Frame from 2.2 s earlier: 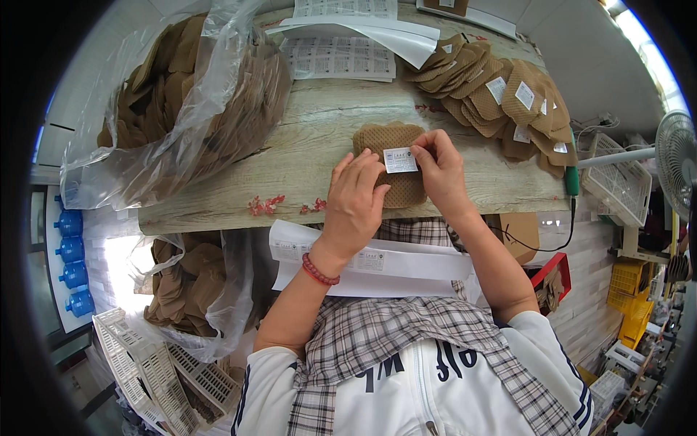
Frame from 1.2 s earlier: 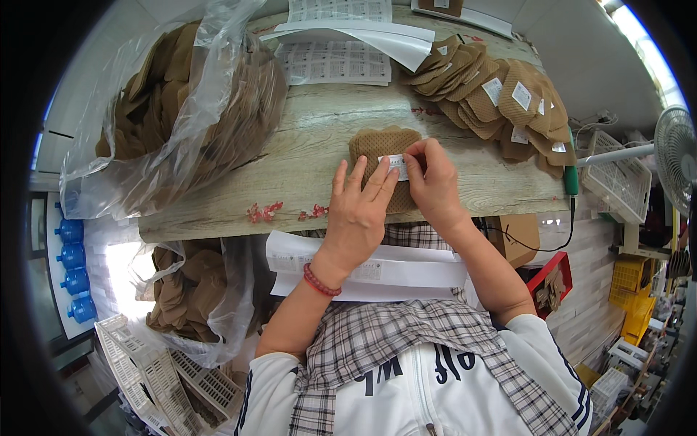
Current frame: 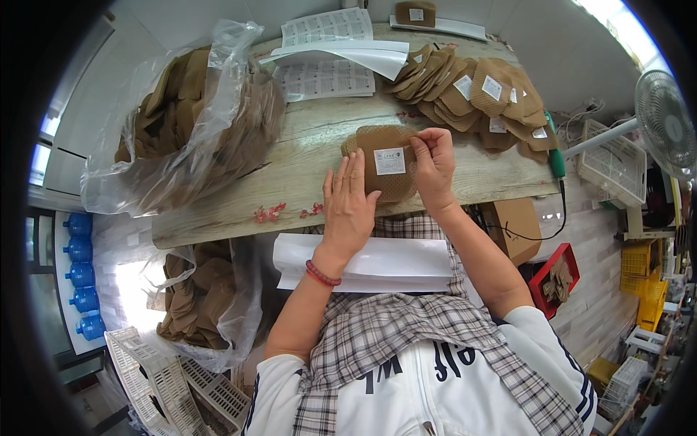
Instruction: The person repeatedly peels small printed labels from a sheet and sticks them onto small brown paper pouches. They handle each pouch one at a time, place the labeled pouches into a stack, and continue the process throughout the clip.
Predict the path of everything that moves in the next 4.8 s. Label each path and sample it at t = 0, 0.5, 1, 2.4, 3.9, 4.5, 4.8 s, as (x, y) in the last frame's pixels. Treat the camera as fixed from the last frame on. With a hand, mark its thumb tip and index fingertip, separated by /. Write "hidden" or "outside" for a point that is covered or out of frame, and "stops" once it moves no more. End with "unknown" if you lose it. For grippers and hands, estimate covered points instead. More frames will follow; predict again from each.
brown mesh-textured pouch: (387, 162) (483, 99) stops
small white printed label: (390, 161) (484, 99) stops
small white printed label: hidden hidden (380, 244) (381, 243) (415, 190) (388, 164) (388, 165)
white label backing sheet: (365, 263) (364, 267) (374, 267) (376, 264) (373, 252) (378, 247) (378, 246)
left hand: (376, 192)/(365, 156) (354, 263)/(356, 243) (362, 246)/(367, 236) (360, 244)/(358, 240) (362, 223)/(358, 224) (368, 212)/(365, 213) (369, 212)/(367, 213)
right hand: (414, 137)/(420, 134) (495, 124)/(514, 105) (398, 247)/(394, 232) (393, 247)/(398, 233) (426, 180)/(427, 177) (393, 151)/(396, 152) (393, 151)/(397, 153)

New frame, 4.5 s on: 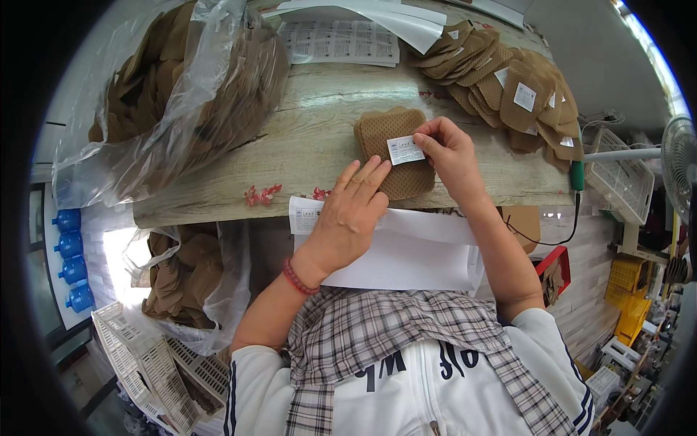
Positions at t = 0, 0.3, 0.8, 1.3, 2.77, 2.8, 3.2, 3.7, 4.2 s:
brown mesh-textured pouch: (397, 155) (397, 155) (397, 155) (397, 155) (505, 93) (520, 84) (521, 95) stops
small white printed label: (405, 149) (405, 150) (406, 152) (405, 152) (501, 89) (518, 80) (522, 94) stops
small white printed label: hidden hidden hidden hidden hidden hidden hidden (375, 230) (422, 234)
white label backing sheet: (386, 246) (386, 246) (387, 246) (386, 249) (396, 254) (396, 254) (400, 267) (394, 258) (388, 254)
left hand: (379, 206)/(376, 207) (381, 207)/(378, 207) (382, 209)/(378, 209) (383, 210)/(376, 211) (382, 211)/(376, 209) (384, 212)/(377, 210) (388, 233)/(384, 227) (364, 237)/(360, 227) (351, 229)/(346, 223)
right hand: (415, 136)/(418, 139) (415, 137)/(418, 139) (416, 136)/(418, 139) (415, 139)/(419, 140) (535, 75)/(542, 74) (545, 74)/(553, 73) (398, 241)/(399, 219) (398, 227)/(398, 226) (434, 222)/(436, 219)

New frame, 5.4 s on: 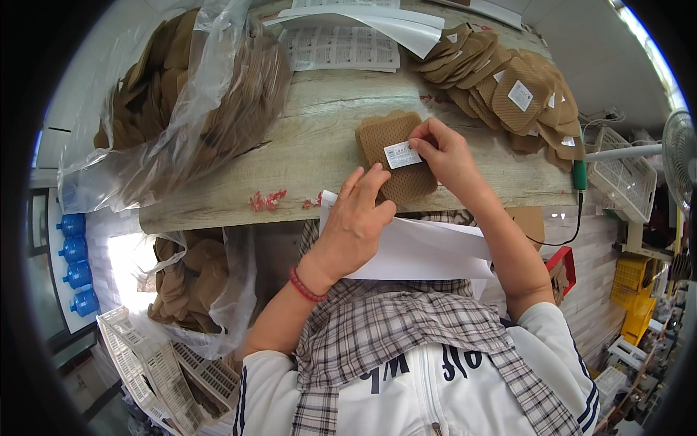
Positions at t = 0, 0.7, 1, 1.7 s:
right hand: (411, 142)/(415, 141) (417, 138)/(418, 117) (417, 127)/(420, 118) (426, 125)/(435, 119)

